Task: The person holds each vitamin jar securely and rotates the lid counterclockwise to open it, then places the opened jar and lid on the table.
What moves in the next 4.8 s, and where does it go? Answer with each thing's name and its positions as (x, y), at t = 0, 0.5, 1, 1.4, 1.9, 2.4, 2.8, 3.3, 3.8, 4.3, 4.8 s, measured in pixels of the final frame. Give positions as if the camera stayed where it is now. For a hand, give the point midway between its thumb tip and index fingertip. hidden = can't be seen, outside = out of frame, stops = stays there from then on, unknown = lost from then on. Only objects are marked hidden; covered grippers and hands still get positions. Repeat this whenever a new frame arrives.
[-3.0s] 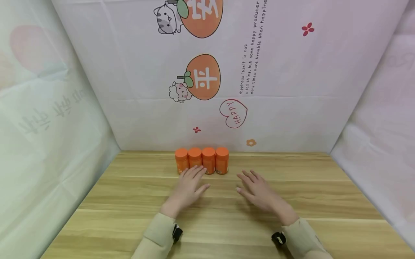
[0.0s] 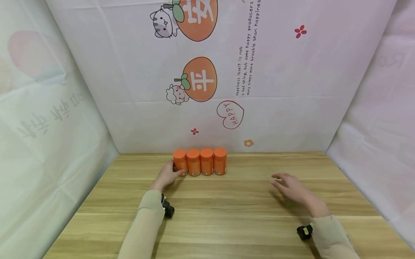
orange vitamin jar: (181, 164) (181, 164) (180, 166) (180, 168) (180, 170) (184, 170) (191, 172) (201, 173) (207, 175) (212, 177) (217, 179)
orange screw lid: (180, 155) (180, 154) (179, 155) (180, 156) (182, 159) (189, 162) (196, 164) (206, 166) (214, 169) (219, 171) (225, 173)
left hand: (185, 167) (186, 166) (185, 168) (184, 170) (183, 174) (187, 176) (194, 176) (204, 179) (210, 180) (215, 181) (219, 183)
right hand: (276, 178) (277, 178) (275, 177) (271, 177) (266, 177) (260, 177) (255, 177) (251, 177) (247, 177) (241, 176) (237, 174)

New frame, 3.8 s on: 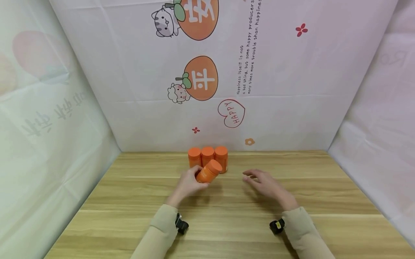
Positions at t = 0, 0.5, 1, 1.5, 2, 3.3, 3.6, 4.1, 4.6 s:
orange vitamin jar: (208, 173) (213, 175) (218, 177) (221, 179) (222, 180) stops
orange screw lid: (215, 167) (220, 169) (226, 172) (229, 175) (231, 176) (231, 176) stops
left hand: (211, 178) (216, 179) (220, 181) (223, 183) (225, 184) (226, 183) (226, 183) stops
right hand: (248, 175) (242, 174) (238, 172) (235, 170) (231, 172) (231, 173) (231, 173) (231, 175) (230, 176)

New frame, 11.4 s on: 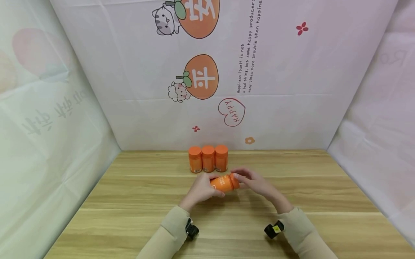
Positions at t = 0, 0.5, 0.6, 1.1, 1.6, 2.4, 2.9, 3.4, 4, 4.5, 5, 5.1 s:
right hand: (237, 174) (237, 177) (238, 177) (238, 178) (237, 180) (238, 182) (239, 183) (238, 176) (238, 179) stops

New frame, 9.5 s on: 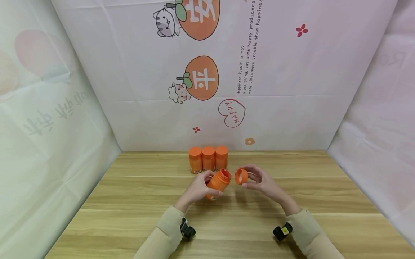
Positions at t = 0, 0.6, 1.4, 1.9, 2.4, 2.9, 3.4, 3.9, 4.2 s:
orange vitamin jar: (219, 183) (213, 182) (209, 180) (205, 179) (198, 176) (193, 175) (187, 172) (183, 171) (179, 169)
orange screw lid: (241, 176) (244, 176) (248, 176) (252, 176) (257, 175) (262, 174) (266, 172) (270, 172) (271, 171)
left hand: (225, 186) (219, 185) (215, 181) (212, 179) (205, 177) (200, 175) (193, 172) (189, 170) (185, 169)
right hand: (245, 177) (247, 175) (252, 177) (255, 175) (260, 176) (265, 174) (268, 173) (272, 172) (274, 172)

